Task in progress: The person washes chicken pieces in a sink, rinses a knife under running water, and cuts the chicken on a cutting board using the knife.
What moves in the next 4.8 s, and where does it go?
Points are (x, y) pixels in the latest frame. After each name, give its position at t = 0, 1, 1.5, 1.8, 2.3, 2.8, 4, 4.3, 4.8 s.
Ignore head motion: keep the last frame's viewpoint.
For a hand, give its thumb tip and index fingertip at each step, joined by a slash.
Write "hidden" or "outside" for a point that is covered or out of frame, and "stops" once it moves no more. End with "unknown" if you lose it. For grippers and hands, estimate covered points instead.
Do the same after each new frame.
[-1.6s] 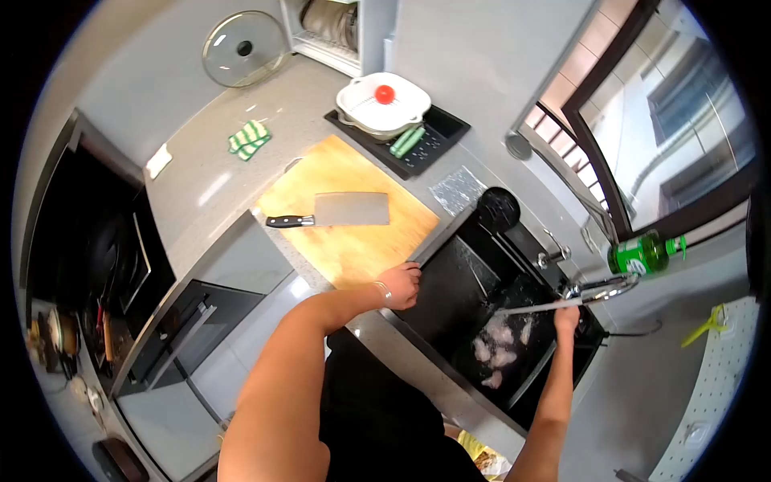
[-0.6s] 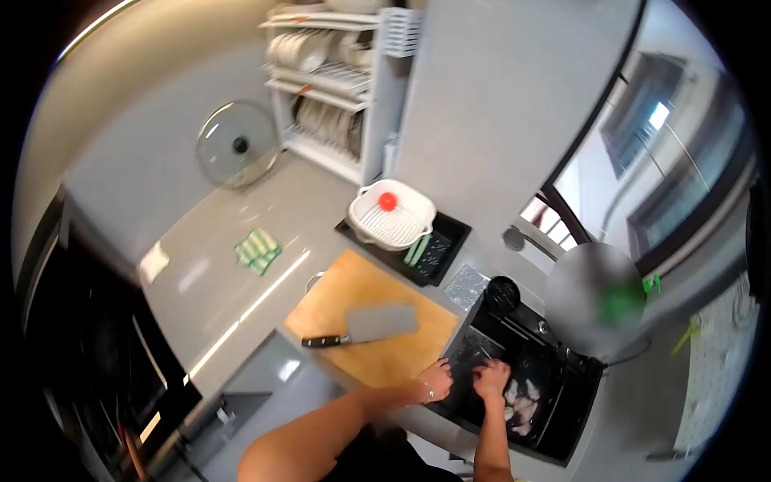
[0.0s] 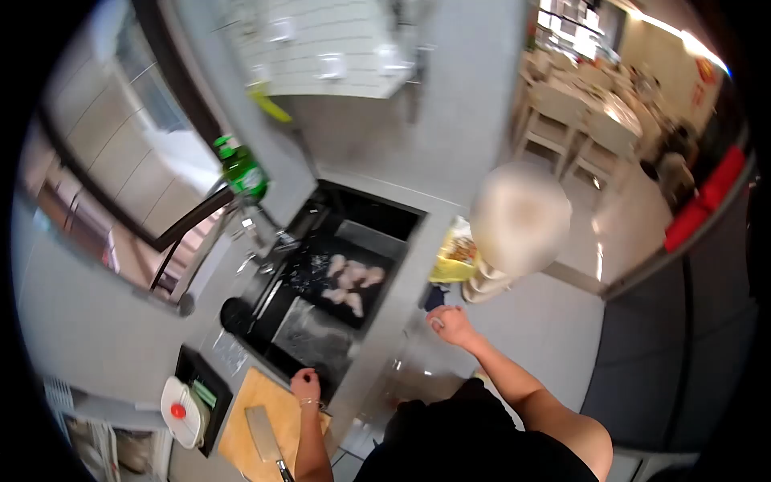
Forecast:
clear plastic bag with ginger: hidden (550, 197) (541, 199) (535, 200) (529, 206) (529, 206) hidden hidden hidden
left hand: (312, 373)/(312, 371) (530, 265)/(530, 258) (548, 211)/(540, 196) (545, 220)/(542, 212) (546, 260)/(532, 246) (515, 395)/(507, 397) (346, 391)/(341, 386) (331, 348)/(327, 342) (341, 330)/(338, 324)
right hand: (435, 324)/(432, 320) (580, 336)/(580, 338) (595, 260)/(593, 261) (578, 208)/(576, 208) (545, 217)/(541, 220) (475, 297)/(470, 303) (352, 292)/(340, 284) (337, 287)/(334, 285) (353, 299)/(344, 291)

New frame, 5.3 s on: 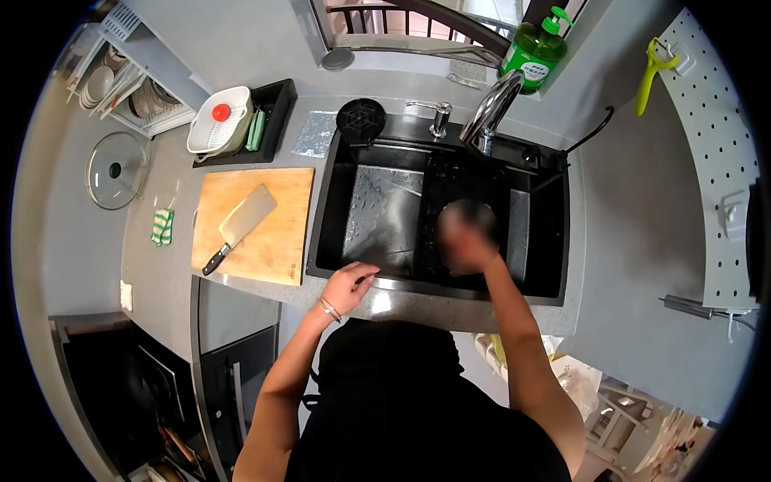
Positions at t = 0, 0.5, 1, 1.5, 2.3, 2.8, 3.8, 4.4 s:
left hand: (372, 278)/(377, 271) (369, 282)/(375, 275) (368, 284)/(373, 277) (364, 287)/(369, 279) (362, 291)/(367, 281) (360, 291)/(360, 281) (363, 274)/(355, 268) (362, 281)/(353, 276)
right hand: (453, 230)/(448, 231) (461, 216)/(451, 221) (464, 264)/(465, 245) (459, 235)/(455, 226) (455, 218)/(459, 206) (445, 242)/(442, 231) (450, 224)/(459, 209) (440, 226)/(444, 211)

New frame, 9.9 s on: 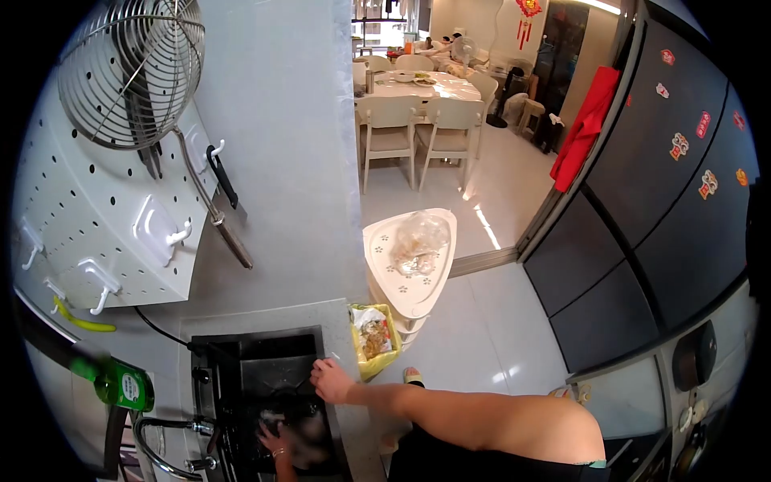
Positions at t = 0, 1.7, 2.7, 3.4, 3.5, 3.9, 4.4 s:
left hand: (285, 426)/(260, 418) (287, 440)/(270, 436) (297, 434)/(284, 423) (294, 431)/(278, 430) (291, 428)/(272, 427) (299, 426)/(274, 414) (288, 435)/(272, 425)

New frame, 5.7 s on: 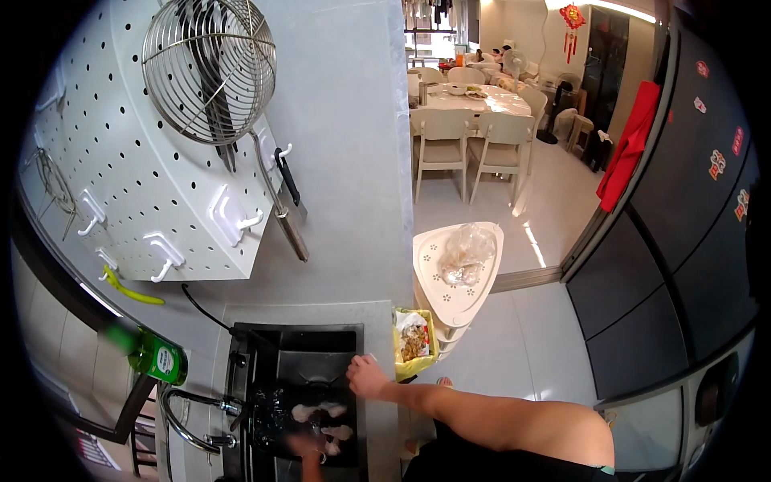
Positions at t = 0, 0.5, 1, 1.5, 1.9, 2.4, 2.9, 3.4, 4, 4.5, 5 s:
left hand: (323, 430)/(313, 426) (322, 433)/(307, 428) (313, 428)/(303, 428) (328, 420)/(319, 413) (324, 430)/(309, 421) (352, 429)/(334, 411) (338, 433)/(326, 429) (326, 422)/(319, 421) (312, 423)/(298, 420) (305, 424)/(296, 418) (315, 419)/(310, 415)

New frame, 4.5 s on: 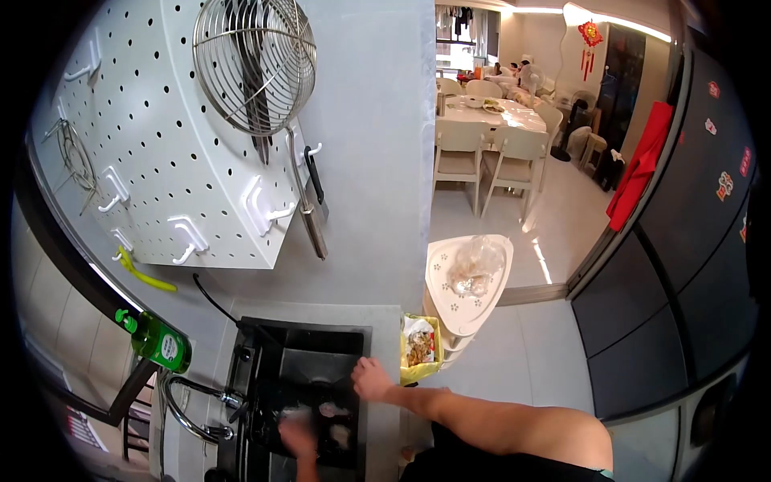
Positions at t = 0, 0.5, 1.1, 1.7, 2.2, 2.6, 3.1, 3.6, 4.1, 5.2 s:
left hand: (305, 422)/(297, 416) (315, 418)/(310, 413) (324, 421)/(303, 408) (319, 411)/(297, 397) (341, 431)/(320, 417) (353, 442)/(342, 424) (309, 421)/(295, 410) (306, 420)/(299, 415) (320, 413)/(314, 408) (303, 385)/(295, 381)

